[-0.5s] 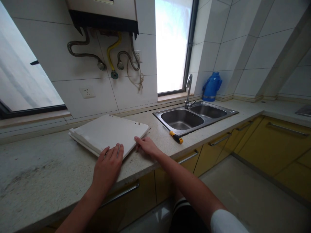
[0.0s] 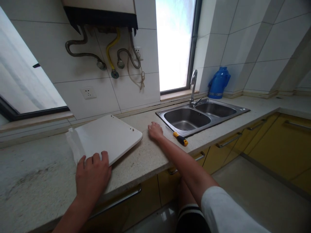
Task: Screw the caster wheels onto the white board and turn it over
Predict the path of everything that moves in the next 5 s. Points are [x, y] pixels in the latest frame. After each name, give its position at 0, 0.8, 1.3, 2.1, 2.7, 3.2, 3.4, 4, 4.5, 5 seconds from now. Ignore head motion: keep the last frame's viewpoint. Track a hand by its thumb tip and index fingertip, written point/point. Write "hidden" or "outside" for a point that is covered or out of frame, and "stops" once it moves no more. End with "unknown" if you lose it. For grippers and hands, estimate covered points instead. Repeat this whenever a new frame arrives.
white board: [104, 140] [104, 141] [104, 138] [129, 128] [138, 126] [136, 128] stops
left hand: [105, 162]/[104, 157] [117, 151]/[119, 142] [102, 161]/[113, 147] [130, 146]/[137, 137] [138, 135]/[138, 130] [112, 129]/[115, 129] [112, 129]/[113, 127] [111, 128]/[116, 125] stops
right hand: [146, 128]/[149, 124] [141, 138]/[141, 134] [147, 132]/[150, 129] [149, 132]/[152, 129] [155, 130]/[158, 127] [155, 129]/[159, 126] [155, 123]/[158, 122] [155, 119]/[156, 119] stops

